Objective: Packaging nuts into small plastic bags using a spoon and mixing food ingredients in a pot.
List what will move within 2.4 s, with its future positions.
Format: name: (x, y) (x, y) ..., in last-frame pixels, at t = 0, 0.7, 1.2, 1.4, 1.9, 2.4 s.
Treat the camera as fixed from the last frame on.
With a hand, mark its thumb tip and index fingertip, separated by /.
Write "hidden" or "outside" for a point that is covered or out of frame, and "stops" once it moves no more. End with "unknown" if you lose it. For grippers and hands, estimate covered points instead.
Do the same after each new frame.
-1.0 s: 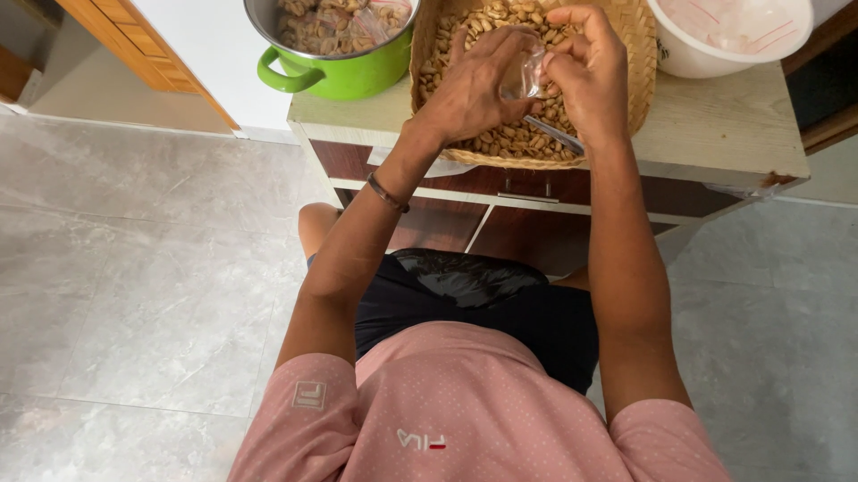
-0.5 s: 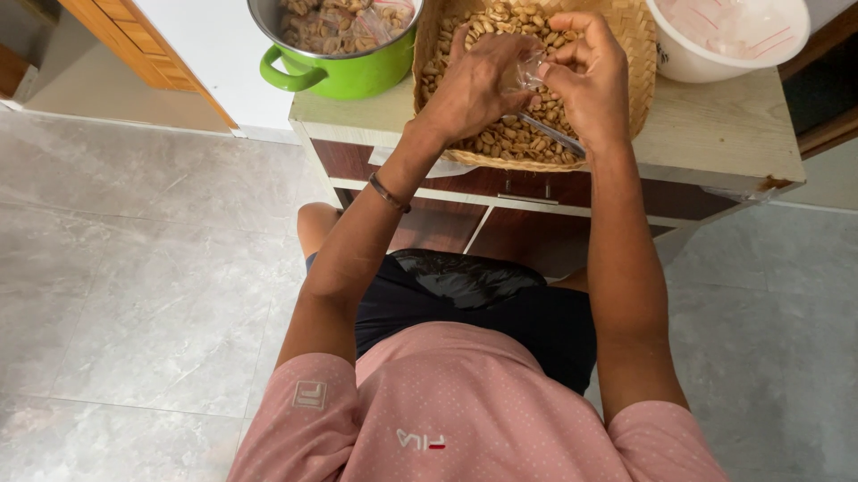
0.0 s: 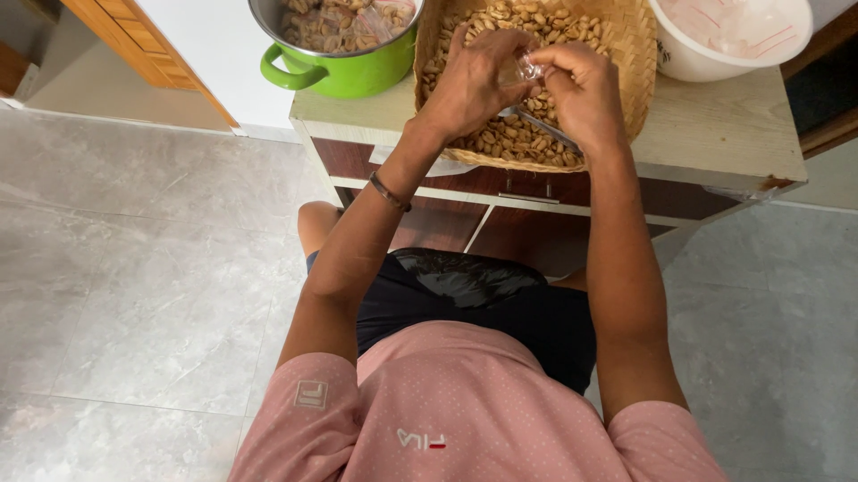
small clear plastic bag: (524, 70) (520, 70) (527, 50) (513, 32) outside outside
metal spoon: (546, 127) (546, 127) (546, 127) (546, 127) (536, 120) (583, 20)
left hand: (535, 89)/(534, 49) (544, 102)/(549, 58) (535, 73)/(534, 41) (524, 48)/(509, 38) (500, 15)/outside (500, 14)/outside
right hand: (546, 68)/(530, 61) (539, 65)/(535, 77) (564, 47)/(558, 25) (560, 63)/(555, 62) (552, 133)/(551, 126) (606, 26)/(610, 26)

